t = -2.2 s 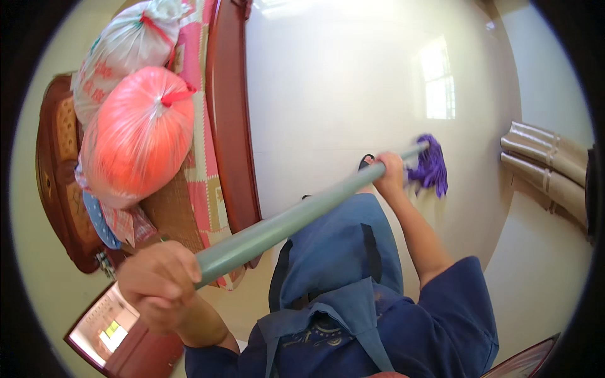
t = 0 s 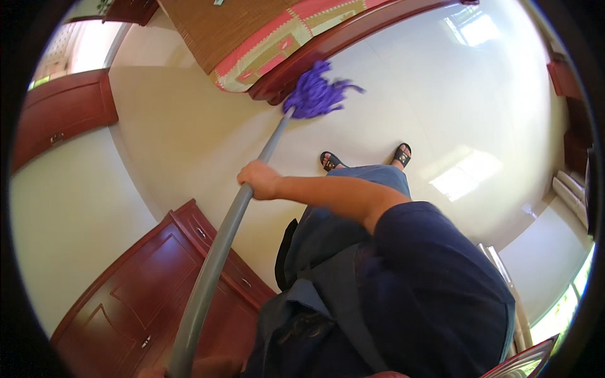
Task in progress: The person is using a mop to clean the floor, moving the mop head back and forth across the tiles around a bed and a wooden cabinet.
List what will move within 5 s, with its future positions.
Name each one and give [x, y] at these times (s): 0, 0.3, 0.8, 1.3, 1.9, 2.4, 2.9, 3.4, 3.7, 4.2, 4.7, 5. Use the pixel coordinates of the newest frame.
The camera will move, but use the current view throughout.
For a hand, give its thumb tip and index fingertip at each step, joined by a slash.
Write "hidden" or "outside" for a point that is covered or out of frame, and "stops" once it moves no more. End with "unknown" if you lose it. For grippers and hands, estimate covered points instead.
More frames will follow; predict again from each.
purple string mop with gray handle: [250, 187] [287, 194] [486, 205] [477, 245] [384, 154] [304, 193] [318, 275] [333, 284] [327, 283] [271, 282] [234, 227] [218, 252]
right hand: [247, 192]/[242, 190] [260, 199]/[253, 197] [419, 179]/[423, 175] [443, 228]/[447, 228] [364, 132]/[368, 127] [280, 167]/[276, 158] [285, 243]/[280, 235] [314, 247]/[317, 241] [342, 238]/[346, 234] [309, 222]/[311, 220] [252, 195]/[252, 191] [224, 226]/[221, 223]

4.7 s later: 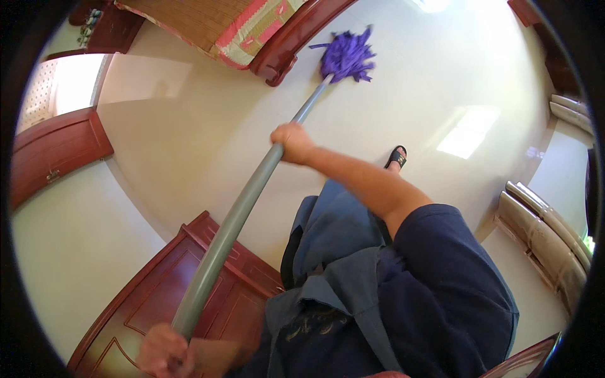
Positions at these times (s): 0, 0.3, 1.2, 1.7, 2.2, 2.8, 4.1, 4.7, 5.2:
purple string mop with gray handle: [273, 158] [255, 196] [522, 207] [498, 221] [423, 164] [419, 240] [317, 224] [363, 280] [446, 287]
right hand: [280, 151]/[279, 145] [252, 194]/[248, 191] [470, 179]/[476, 179] [464, 203]/[467, 204] [369, 128]/[373, 126] [379, 202]/[381, 198] [292, 180]/[294, 178] [332, 244]/[332, 238] [428, 253]/[433, 254]

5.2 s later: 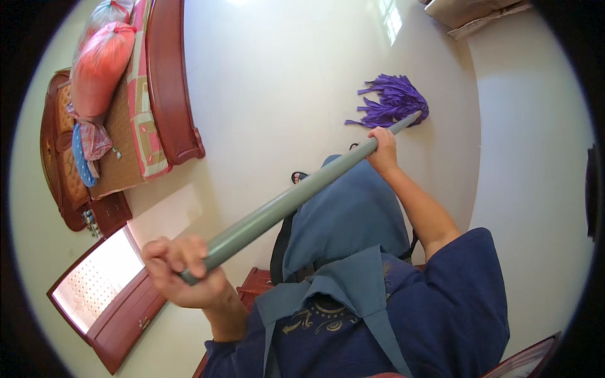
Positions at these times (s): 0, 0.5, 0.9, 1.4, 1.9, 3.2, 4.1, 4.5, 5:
purple string mop with gray handle: [348, 162] [238, 212] [224, 234] [309, 63] [457, 14] outside [467, 146] [449, 71] [370, 9]
left hand: [144, 268]/[153, 245] outside outside [117, 373]/[136, 345] unknown
right hand: [364, 143]/[370, 138] [258, 202]/[257, 192] [249, 231]/[244, 226] [298, 86]/[296, 82] [417, 23]/[420, 22] [400, 11]/[405, 9] [438, 171]/[441, 174] [418, 105]/[427, 108] [340, 26]/[342, 24]

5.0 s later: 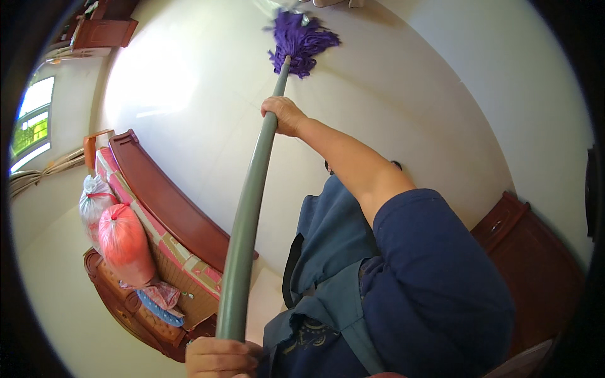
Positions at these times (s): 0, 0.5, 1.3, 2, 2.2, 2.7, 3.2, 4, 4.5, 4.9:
purple string mop with gray handle: [268, 132] [386, 225] [426, 245] [269, 234] [283, 256] [389, 259] [341, 246] [267, 287] [381, 292] [451, 236]
right hand: [268, 118]/[268, 116] [349, 191]/[353, 187] [419, 206]/[424, 205] [262, 191]/[263, 192] [276, 219]/[277, 219] [404, 212]/[409, 211] [369, 193]/[378, 186] [261, 246]/[260, 246] [359, 254]/[358, 251] [425, 190]/[426, 189]

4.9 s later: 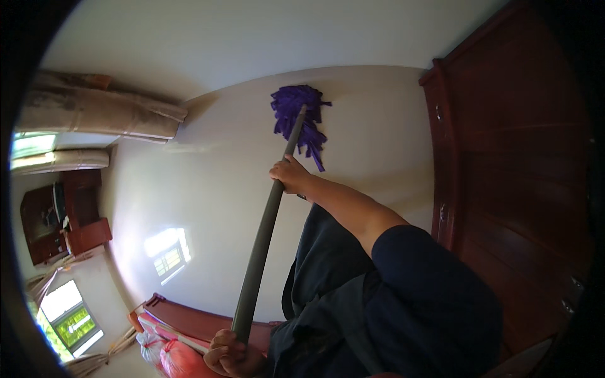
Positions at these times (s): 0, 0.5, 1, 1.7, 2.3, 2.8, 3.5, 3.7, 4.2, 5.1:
purple string mop with gray handle: [274, 198] [248, 137] [302, 109] [412, 71] [368, 42] [363, 37] outside outside outside outside
left hand: [209, 358]/[220, 354] [89, 294]/[110, 286] unknown
right hand: [279, 183]/[277, 181] [252, 145]/[252, 143] [294, 131]/[292, 127] [390, 98]/[392, 95] [365, 77]/[366, 74] [367, 76]/[369, 72] unknown

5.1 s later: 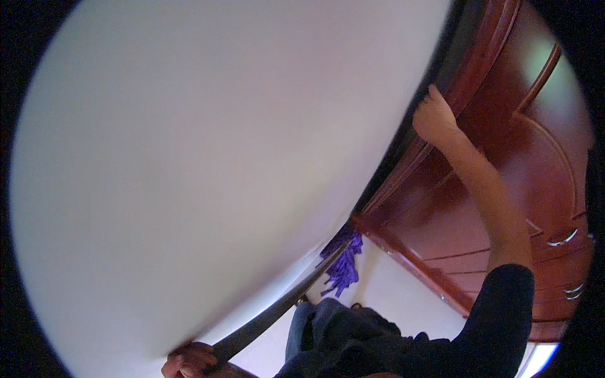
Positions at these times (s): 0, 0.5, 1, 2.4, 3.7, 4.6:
purple string mop with gray handle: [293, 296] [306, 292] [308, 289] [351, 330] [447, 366] [345, 358]
left hand: [178, 364]/[183, 360] [173, 369]/[174, 361] [176, 368]/[178, 365] outside outside unknown
right hand: [424, 122]/[428, 121] [390, 167]/[398, 161] [303, 290]/[303, 276] [337, 317]/[342, 314] [423, 359]/[427, 356] [314, 336]/[318, 333]

